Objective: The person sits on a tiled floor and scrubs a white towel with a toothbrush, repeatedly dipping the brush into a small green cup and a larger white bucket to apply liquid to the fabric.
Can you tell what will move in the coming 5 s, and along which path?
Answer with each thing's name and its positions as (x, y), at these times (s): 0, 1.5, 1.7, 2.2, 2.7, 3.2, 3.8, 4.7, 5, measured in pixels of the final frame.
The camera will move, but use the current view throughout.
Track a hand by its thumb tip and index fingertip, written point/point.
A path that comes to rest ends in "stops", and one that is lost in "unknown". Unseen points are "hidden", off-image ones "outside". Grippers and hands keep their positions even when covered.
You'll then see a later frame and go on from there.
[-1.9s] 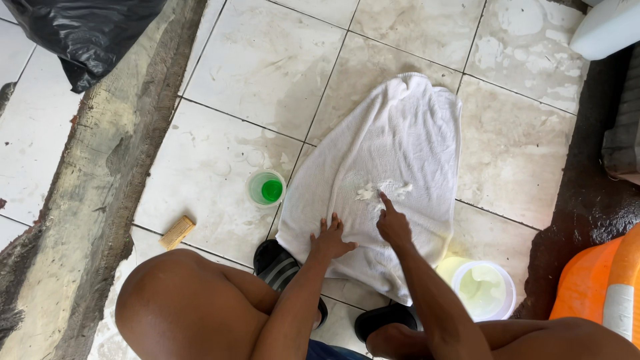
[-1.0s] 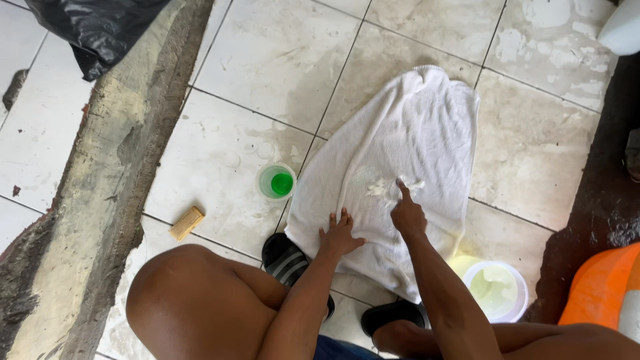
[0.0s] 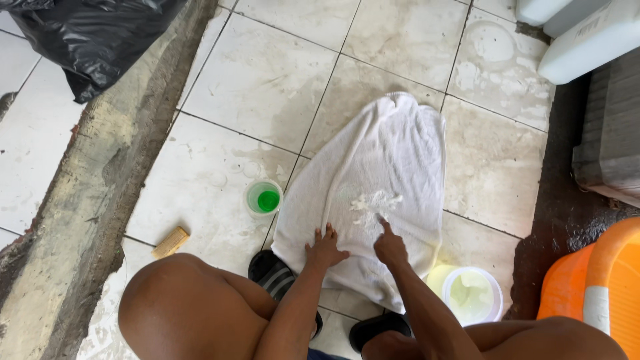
clear toothbrush with purple head: (385, 227) (381, 226) (379, 228) (379, 223) (381, 231) (394, 206) (384, 210) (388, 202) (385, 213)
right hand: (383, 237)/(379, 220) (376, 241)/(372, 224) (374, 238)/(371, 220) (379, 239)/(376, 219) (380, 237)/(374, 221) (384, 215)/(382, 198) (380, 218)/(374, 203) (385, 215)/(380, 198) (385, 222)/(381, 205)

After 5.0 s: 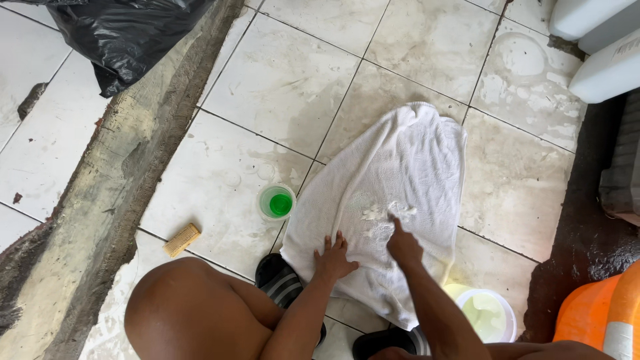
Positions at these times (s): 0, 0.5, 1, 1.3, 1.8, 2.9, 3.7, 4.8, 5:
white towel: (384, 215) (384, 215) (384, 215) (384, 215) (384, 215) (403, 213) (411, 213) stops
clear toothbrush with purple head: (397, 225) (403, 214) (380, 261) (379, 271) (366, 277) (376, 261) (393, 254) (374, 269) (377, 266)
small plastic cup of green liquid: (276, 202) (276, 202) (276, 202) (276, 202) (262, 197) (257, 189) stops
left hand: (360, 260)/(345, 238) (359, 260)/(344, 238) (333, 232)/(330, 231) (288, 219)/(255, 220) (285, 203)/(248, 199) (349, 233)/(348, 233) (363, 242)/(361, 246) (367, 207)/(368, 209) (371, 204)/(374, 208)
right hand: (397, 235)/(393, 217) (396, 224)/(393, 211) (374, 276)/(382, 248) (374, 277)/(381, 259) (364, 283)/(365, 274) (379, 267)/(379, 267) (385, 257)/(384, 253) (364, 281)/(368, 283) (365, 279)/(369, 279)

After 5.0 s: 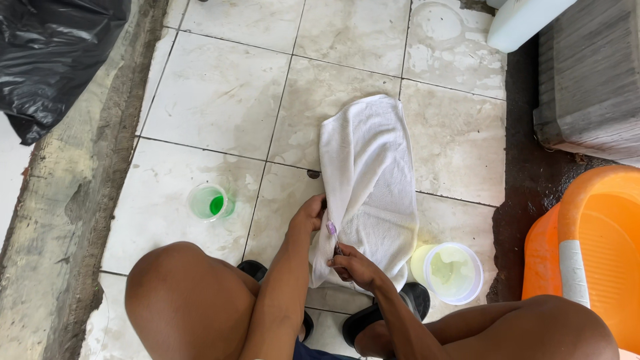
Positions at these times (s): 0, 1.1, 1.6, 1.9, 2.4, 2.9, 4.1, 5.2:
white towel: (368, 192) (347, 191) (342, 191) (335, 193) (332, 189) (333, 190) (335, 184) (335, 184)
clear toothbrush with purple head: (338, 248) (413, 213) (429, 205) (411, 217) (401, 225) (400, 210) (334, 221) (330, 205)
left hand: (331, 193)/(336, 196) (320, 220)/(308, 207) (261, 220)/(260, 215) (265, 224)/(263, 216) (293, 233)/(288, 227) (293, 230)/(289, 229) (307, 244)/(296, 240) (306, 240)/(299, 240)
right hand: (329, 263)/(333, 263) (403, 217)/(418, 214) (417, 207)/(419, 209) (401, 223)/(406, 224) (396, 225)/(400, 230) (387, 213)/(394, 216) (335, 228)/(334, 215) (333, 219)/(330, 203)

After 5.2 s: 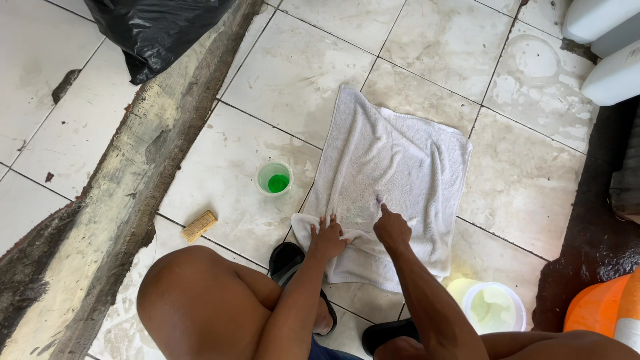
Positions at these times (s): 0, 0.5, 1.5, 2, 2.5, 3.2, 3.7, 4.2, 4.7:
white towel: (388, 192) (388, 192) (388, 192) (388, 192) (388, 192) (387, 198) (393, 198) (384, 215) (378, 230)
clear toothbrush with purple head: (385, 212) (378, 219) (368, 228) (386, 216) (399, 219) (479, 230) stops
left hand: (349, 239)/(341, 236) (348, 237)/(340, 235) (349, 237)/(341, 234) (349, 238)/(340, 236) (349, 237)/(340, 235) (346, 201)/(339, 195) (346, 144)/(323, 137) (325, 168)/(325, 164) (344, 202)/(319, 193)
right hand: (381, 226)/(381, 209) (376, 231)/(377, 214) (378, 234)/(371, 220) (387, 225)/(382, 211) (395, 224)/(396, 211) (454, 204)/(467, 199) (449, 188)/(463, 183) (462, 222)/(457, 222) (417, 237)/(437, 242)

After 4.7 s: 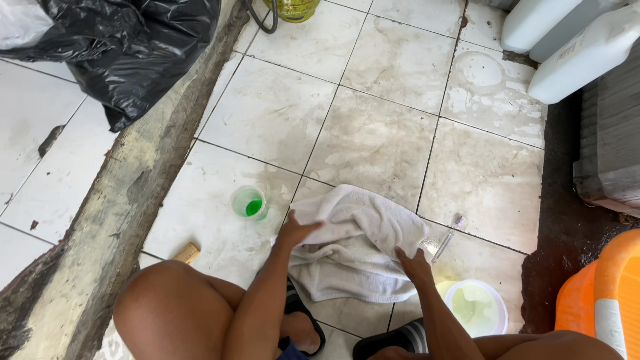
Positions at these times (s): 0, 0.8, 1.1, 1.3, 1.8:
white towel: (356, 242) (360, 237) (387, 177) (442, 60) (367, 177)
left hand: (317, 218)/(296, 213) (328, 227)/(316, 225) (353, 152)/(340, 147) (356, 82)/(348, 65) (311, 194)/(307, 194)
right hand: (394, 245)/(417, 248) (388, 248)/(398, 260) (415, 187)/(428, 186) (480, 118)/(500, 106) (438, 227)/(438, 222)

